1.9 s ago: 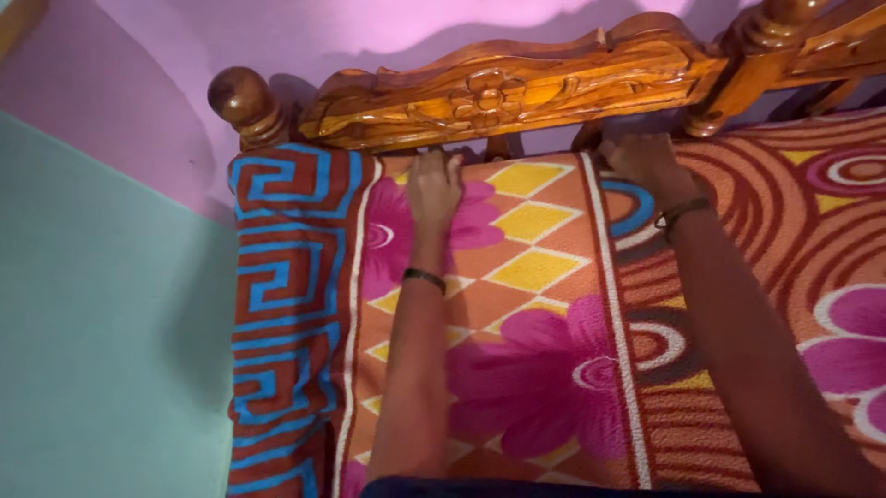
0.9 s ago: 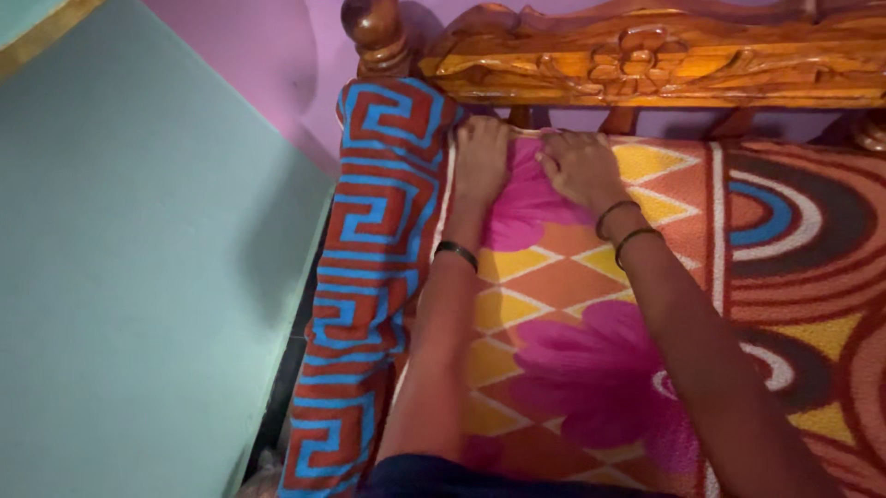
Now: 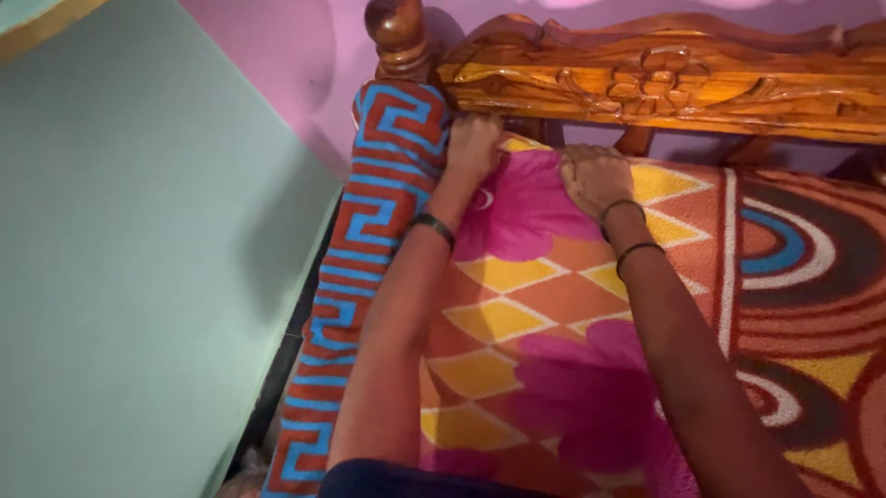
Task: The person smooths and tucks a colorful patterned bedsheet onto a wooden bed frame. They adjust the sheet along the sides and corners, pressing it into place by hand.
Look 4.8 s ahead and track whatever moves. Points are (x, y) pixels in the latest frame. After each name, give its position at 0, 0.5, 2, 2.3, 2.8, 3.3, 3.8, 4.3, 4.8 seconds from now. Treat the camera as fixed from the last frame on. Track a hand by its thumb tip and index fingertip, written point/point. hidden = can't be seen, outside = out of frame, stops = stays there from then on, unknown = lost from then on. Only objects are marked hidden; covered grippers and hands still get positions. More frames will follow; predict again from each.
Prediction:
colorful patterned bedsheet: (598, 325) (605, 322) (612, 329) (621, 324) (630, 344) (628, 349) (629, 337) stops
left hand: (503, 145)/(501, 129) (514, 125)/(505, 102) (530, 146)/(512, 134) (563, 209)/(527, 172) (556, 219)/(541, 175) (514, 179)/(475, 139) (506, 159)/(489, 134) (508, 147)/(479, 126) (506, 165)/(488, 137)
right hand: (566, 161)/(569, 157) (573, 158)/(572, 151) (566, 144)/(578, 154) (567, 135)/(578, 133) (570, 222)/(576, 189) (578, 227)/(583, 193) (575, 225)/(580, 190) (571, 226)/(575, 193) (572, 228)/(575, 195)

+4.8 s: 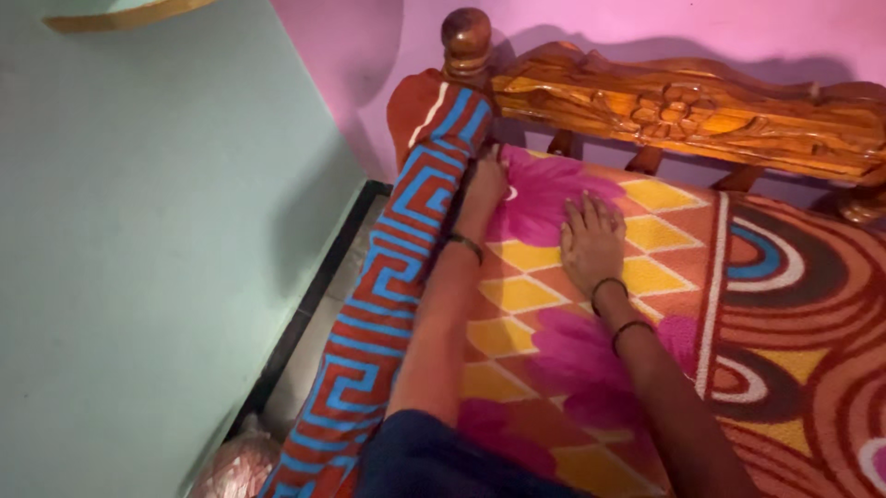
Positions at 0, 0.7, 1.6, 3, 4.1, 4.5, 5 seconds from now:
left hand: (513, 179)/(501, 154) (526, 167)/(496, 139) (525, 201)/(495, 171) (461, 129)/(488, 99) (518, 183)/(512, 152) (516, 177)/(510, 144) (529, 152)/(490, 141)

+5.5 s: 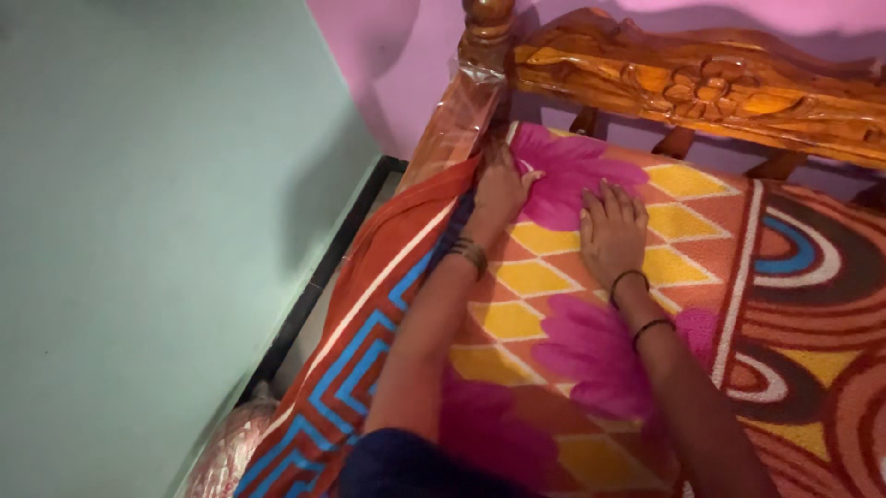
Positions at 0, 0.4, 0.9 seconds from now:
colorful patterned bedsheet: (602, 315) (598, 313) (597, 358)
left hand: (543, 174)/(500, 138) (546, 182)/(514, 146) (496, 252)/(476, 219)
right hand: (583, 214)/(586, 191) (587, 211)/(589, 190) (592, 257)/(604, 228)

